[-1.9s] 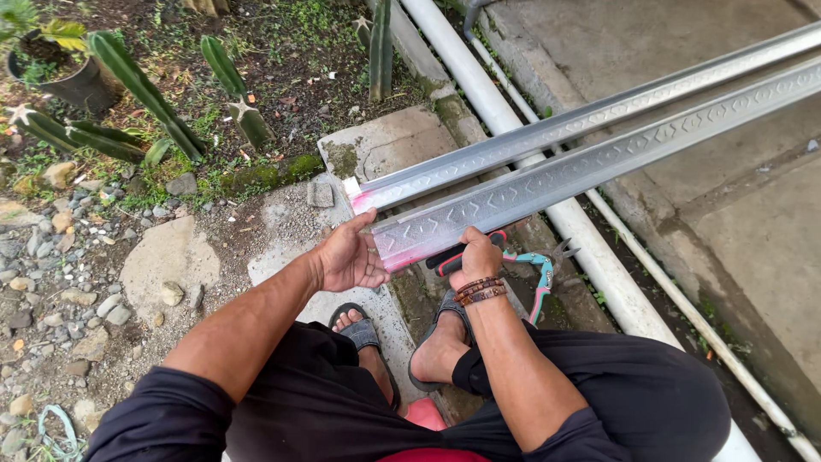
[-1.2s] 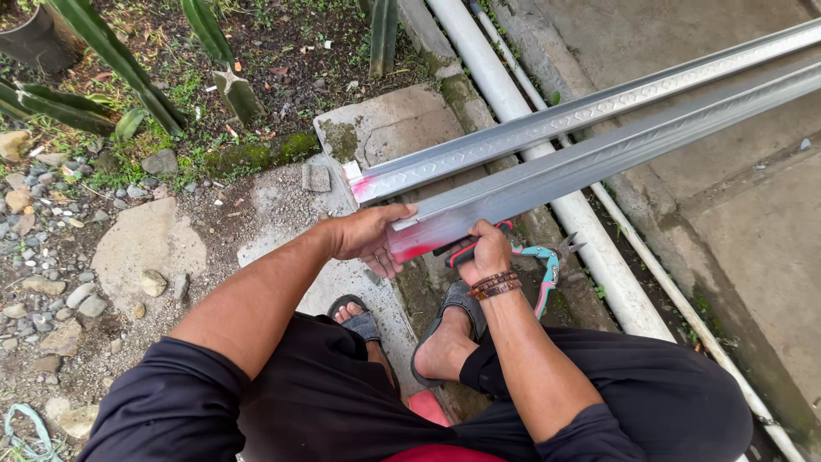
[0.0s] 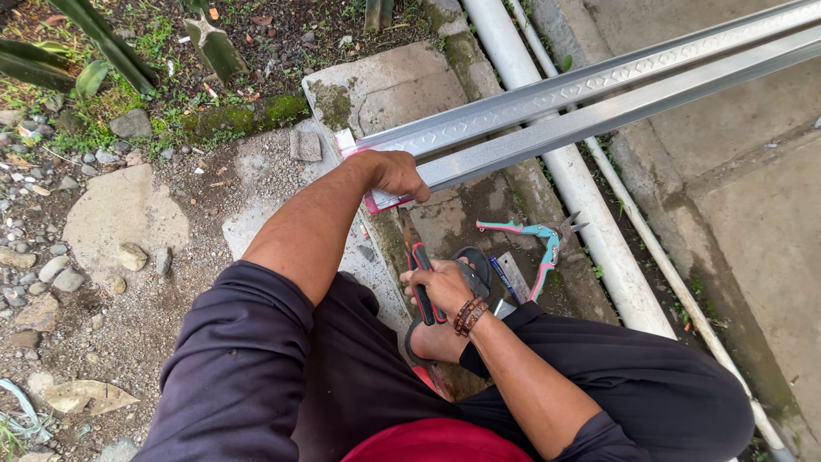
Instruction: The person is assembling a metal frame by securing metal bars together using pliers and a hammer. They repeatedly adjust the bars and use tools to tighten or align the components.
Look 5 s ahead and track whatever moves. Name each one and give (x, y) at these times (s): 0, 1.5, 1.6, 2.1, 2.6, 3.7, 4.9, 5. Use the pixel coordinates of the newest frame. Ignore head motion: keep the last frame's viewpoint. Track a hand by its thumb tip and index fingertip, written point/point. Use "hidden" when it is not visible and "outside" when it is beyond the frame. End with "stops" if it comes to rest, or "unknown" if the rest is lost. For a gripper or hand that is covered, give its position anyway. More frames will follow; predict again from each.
silver metal channel with red-painted end: (593, 121) (636, 112) (628, 117) (608, 123) (596, 126) (584, 129) stops
red and black pliers: (419, 266) (400, 261) (401, 264) (402, 273) (394, 266) (394, 278) (409, 259) (408, 258)
right hand: (409, 274)/(407, 276) (387, 277)/(398, 281) (395, 280)/(399, 276) (396, 286)/(397, 275) (389, 290)/(396, 288) (389, 295)/(392, 283) (403, 280)/(410, 280) (401, 279)/(408, 278)

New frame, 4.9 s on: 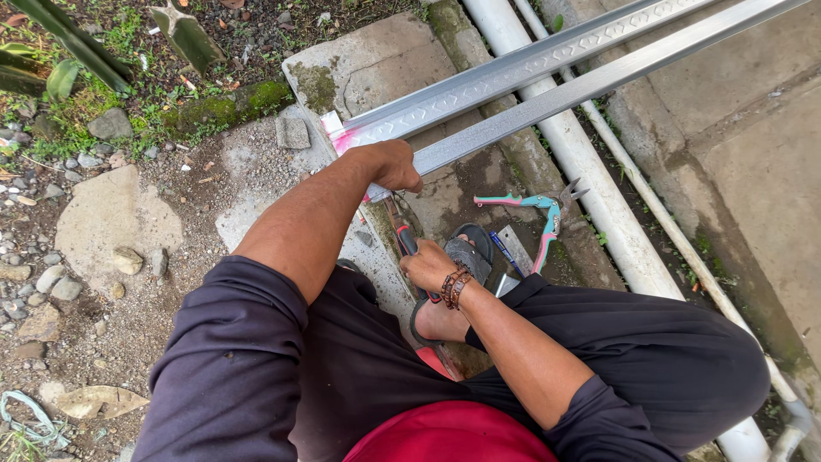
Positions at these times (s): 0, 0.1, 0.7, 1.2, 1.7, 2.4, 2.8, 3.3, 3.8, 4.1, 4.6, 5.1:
silver metal channel with red-painted end: (577, 91) (576, 93) (564, 100) (552, 100) (551, 100) (551, 101) (549, 103) (551, 104) (549, 100) (544, 103) (535, 111) (536, 102)
red and black pliers: (408, 243) (407, 241) (403, 247) (398, 247) (396, 245) (390, 244) (392, 240) (392, 244) (393, 245) (392, 247) (396, 252) (402, 246)
left hand: (413, 190)/(393, 185) (413, 191)/(393, 185) (405, 195)/(392, 192) (399, 187)/(381, 186) (400, 192)/(386, 189) (405, 191)/(385, 188) (405, 194)/(389, 185) (401, 194)/(388, 188) (394, 186)/(384, 185) (395, 185)/(376, 183) (388, 174)/(377, 173) (395, 180)/(381, 166)
right hand: (403, 264)/(410, 263) (402, 263)/(409, 261) (399, 267)/(403, 259) (394, 266)/(400, 257) (394, 269)/(403, 269) (384, 266)/(395, 263) (385, 256)/(393, 246) (381, 262)/(391, 257) (389, 264)/(394, 258) (386, 263)/(398, 243) (388, 269)/(402, 277) (396, 264)/(399, 269)

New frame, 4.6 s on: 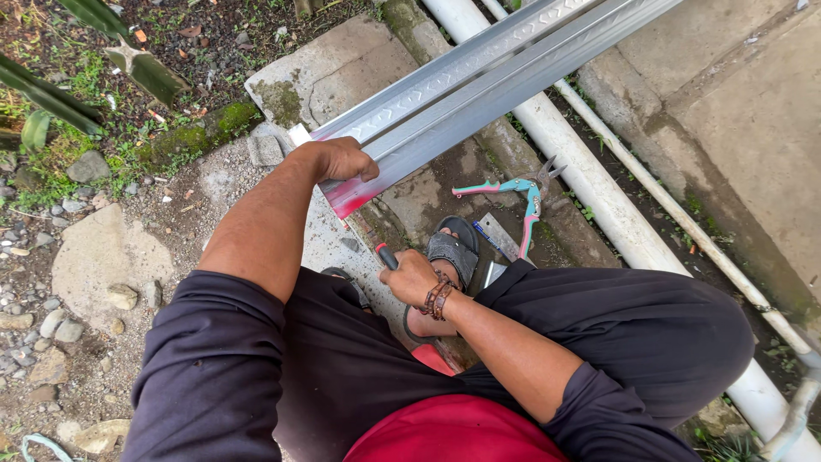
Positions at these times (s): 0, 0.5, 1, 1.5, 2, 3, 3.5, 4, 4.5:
silver metal channel with red-painted end: (503, 96) (502, 87) (505, 89) (505, 86) (493, 92) (493, 94) (492, 87) (487, 95) (475, 97)
red and black pliers: (386, 255) (391, 249) (389, 247) (384, 237) (379, 236) (380, 231) (380, 230) (376, 237) (387, 248)
left hand: (366, 179)/(357, 180) (373, 184)/(359, 173) (382, 188)/(363, 179) (378, 186)/(358, 181) (376, 188)/(357, 178) (378, 188)/(361, 177) (376, 184)/(362, 173) (371, 187)/(358, 174) (364, 183)/(354, 181)
right hand: (380, 274)/(395, 280) (388, 267)/(392, 272) (385, 263)/(398, 268) (378, 257)/(393, 262) (371, 251)/(387, 251) (376, 247)/(388, 245) (375, 245)/(388, 238) (363, 258)/(383, 258) (386, 265)/(388, 258)

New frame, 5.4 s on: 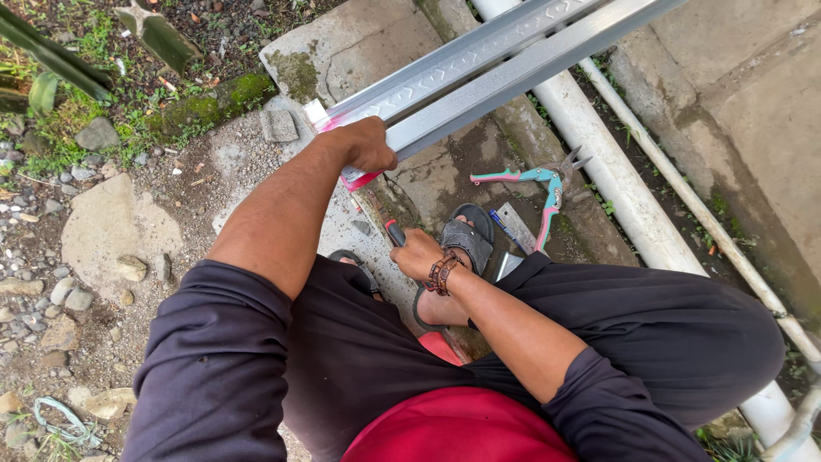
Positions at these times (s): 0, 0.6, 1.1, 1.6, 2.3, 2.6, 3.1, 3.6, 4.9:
silver metal channel with red-painted end: (516, 77) (519, 79) (513, 81) (513, 86) (504, 96) (517, 87) (532, 75) (537, 68) (552, 64)
red and black pliers: (395, 232) (391, 232) (395, 232) (464, 202) (487, 174) stops
teal and pink tin snips: (548, 181) (548, 181) (548, 181) (548, 181) (548, 181) (547, 181) (603, 131) (473, 209) (485, 205)
left hand: (388, 165)/(376, 154) (392, 170)/(376, 158) (380, 168)/(367, 160) (384, 160)/(377, 155) (388, 156)/(383, 152) (389, 160)/(380, 149) (392, 158)/(382, 157) (396, 152)/(386, 149) (395, 149)/(391, 147)
right hand: (395, 253)/(403, 253) (391, 254)/(397, 245) (391, 254)/(399, 249) (462, 220)/(470, 207) (561, 181)/(586, 206) (519, 184)/(558, 214) (598, 153)/(605, 166) (490, 215)/(500, 198) (508, 229)/(523, 203)

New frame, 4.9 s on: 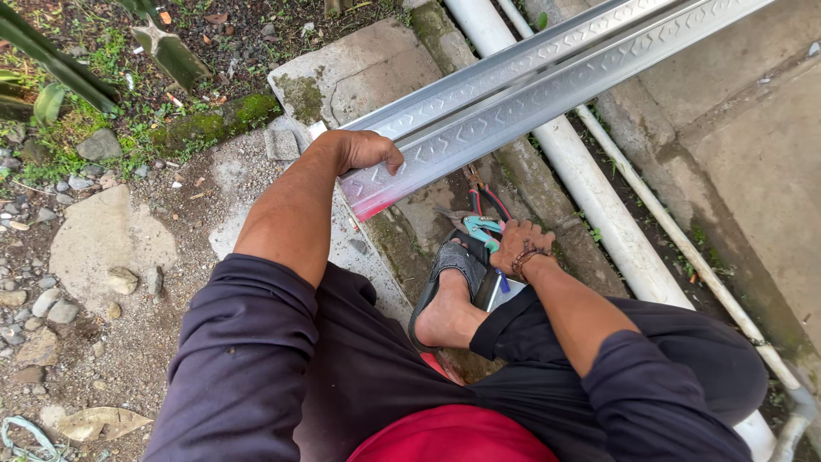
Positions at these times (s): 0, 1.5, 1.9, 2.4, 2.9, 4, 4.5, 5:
silver metal channel with red-painted end: (545, 99) (530, 110) (536, 115) (519, 119) (509, 122) (516, 95) (524, 99) (524, 99)
teal and pink tin snips: (480, 228) (414, 267) (409, 266) (396, 256) (392, 259) (377, 252) (386, 248) (392, 244)
left hand: (394, 171)/(390, 169) (366, 172)/(366, 159) (375, 190)/(372, 181) (372, 179)/(371, 170) (367, 184)/(363, 175) (368, 179)/(345, 164) (357, 207)/(360, 227) (390, 222)/(392, 233)
right hand: (500, 252)/(515, 227) (412, 290)/(419, 293) (407, 285)/(419, 292) (383, 272)/(393, 281) (384, 281)/(403, 290) (373, 272)/(382, 279) (384, 266)/(388, 270) (385, 255)/(397, 258)

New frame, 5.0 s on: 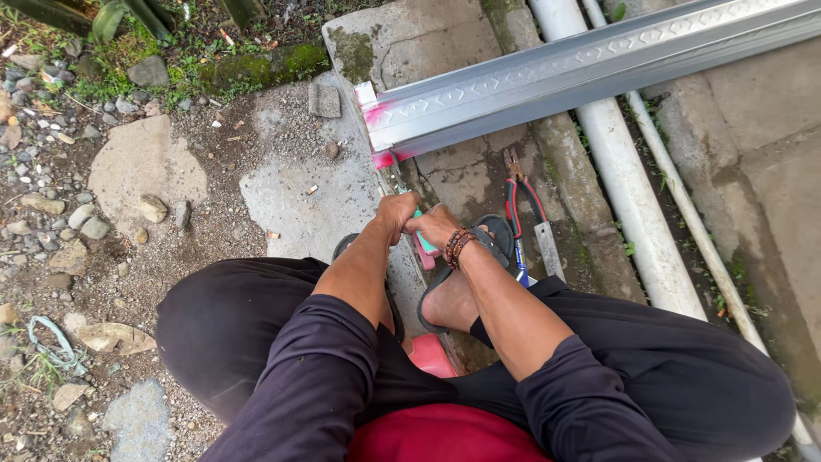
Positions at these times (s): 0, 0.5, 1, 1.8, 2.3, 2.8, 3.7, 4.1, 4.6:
silver metal channel with red-painted end: (597, 83) (597, 83) (597, 83) (597, 83) (595, 80) (577, 77) (581, 84) (566, 88) (562, 91)
left hand: (417, 197)/(418, 208) (419, 194)/(419, 204) (427, 209)/(426, 221) (419, 216)/(411, 230) (384, 124)/(368, 118) (405, 150)/(392, 142) stops
right hand: (408, 228)/(418, 233) (409, 239)/(415, 243) (412, 247)/(414, 251) (407, 255)/(415, 258) (412, 257)/(417, 259) (416, 249)/(419, 254) (409, 233)/(416, 242) (409, 251)/(415, 257) (408, 250)/(417, 263)

